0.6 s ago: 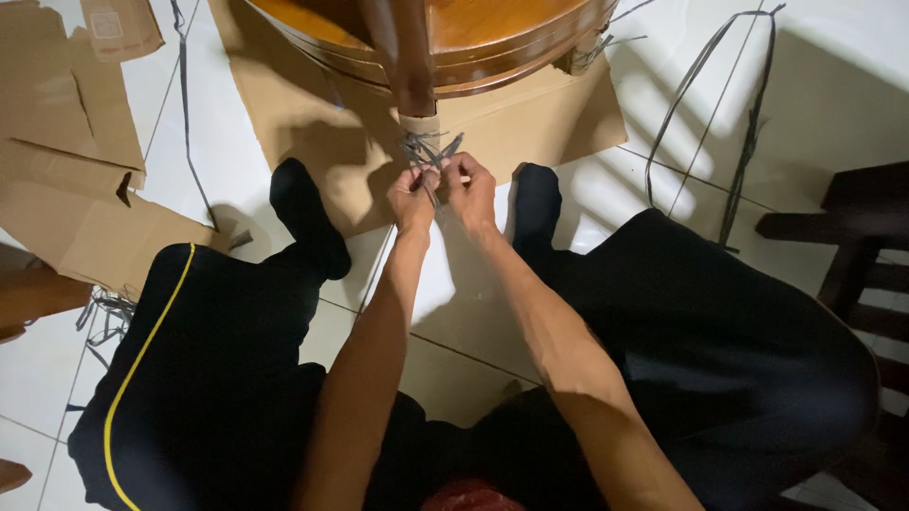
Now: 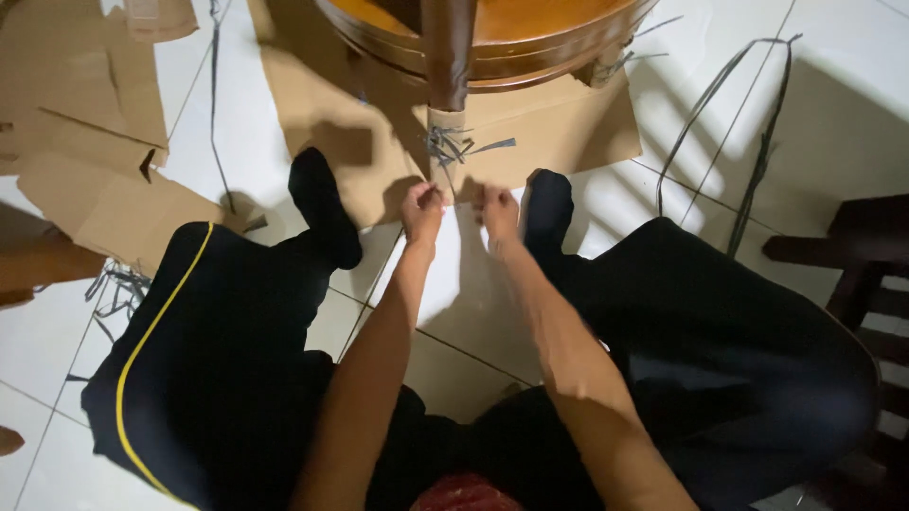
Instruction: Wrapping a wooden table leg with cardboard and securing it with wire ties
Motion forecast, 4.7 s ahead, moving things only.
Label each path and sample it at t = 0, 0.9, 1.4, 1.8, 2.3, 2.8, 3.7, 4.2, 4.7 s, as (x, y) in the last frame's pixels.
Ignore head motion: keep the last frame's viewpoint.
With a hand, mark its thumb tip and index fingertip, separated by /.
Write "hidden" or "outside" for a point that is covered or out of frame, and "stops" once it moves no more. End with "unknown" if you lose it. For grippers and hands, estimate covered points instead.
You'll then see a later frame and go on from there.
thin gray tie strip: hidden (235, 309) (240, 310) (197, 320) (100, 343) (7, 371) (429, 226) (474, 164) (465, 157)
left hand: (440, 190)/(434, 184) (285, 307)/(264, 312) (269, 307)/(250, 314) (216, 323)/(222, 325) (93, 335)/(84, 325) outside (394, 184)/(384, 175) (478, 171)/(458, 142) (458, 163)/(448, 130)
right hand: (487, 186)/(483, 195) (381, 295)/(375, 288) (408, 295)/(409, 290) (398, 301)/(400, 296) (369, 291)/(357, 286) (191, 384)/(175, 339) (459, 224)/(450, 222) (489, 159)/(493, 159) (475, 165)/(477, 151)

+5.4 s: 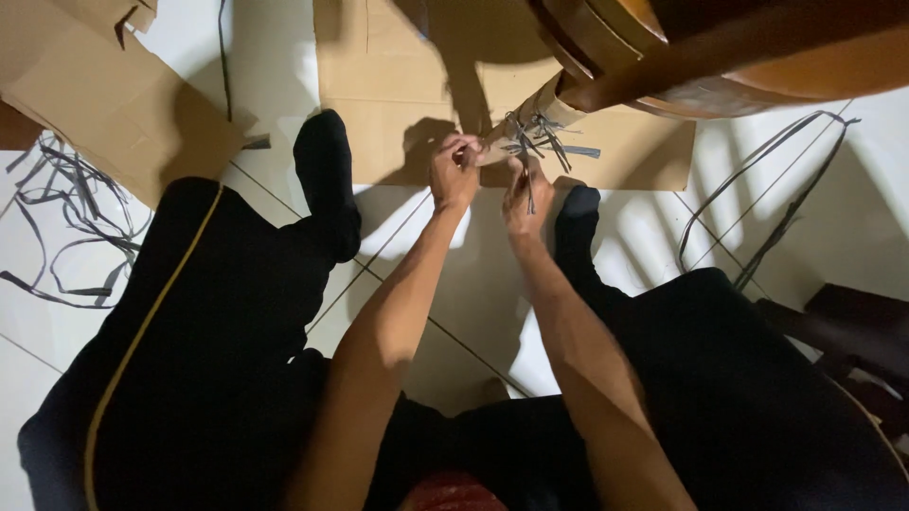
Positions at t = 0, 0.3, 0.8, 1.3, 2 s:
thin gray tie strip: (484, 153) (489, 173) (482, 178) (481, 186) (483, 177)
left hand: (474, 150)/(477, 144) (476, 167)/(476, 162) (471, 170)/(471, 164) (470, 182)/(474, 177) (478, 178)/(476, 172)
right hand: (512, 158)/(511, 165) (505, 178)/(493, 183) (474, 201)/(472, 203) (484, 199)/(472, 213) (497, 194)/(491, 200)

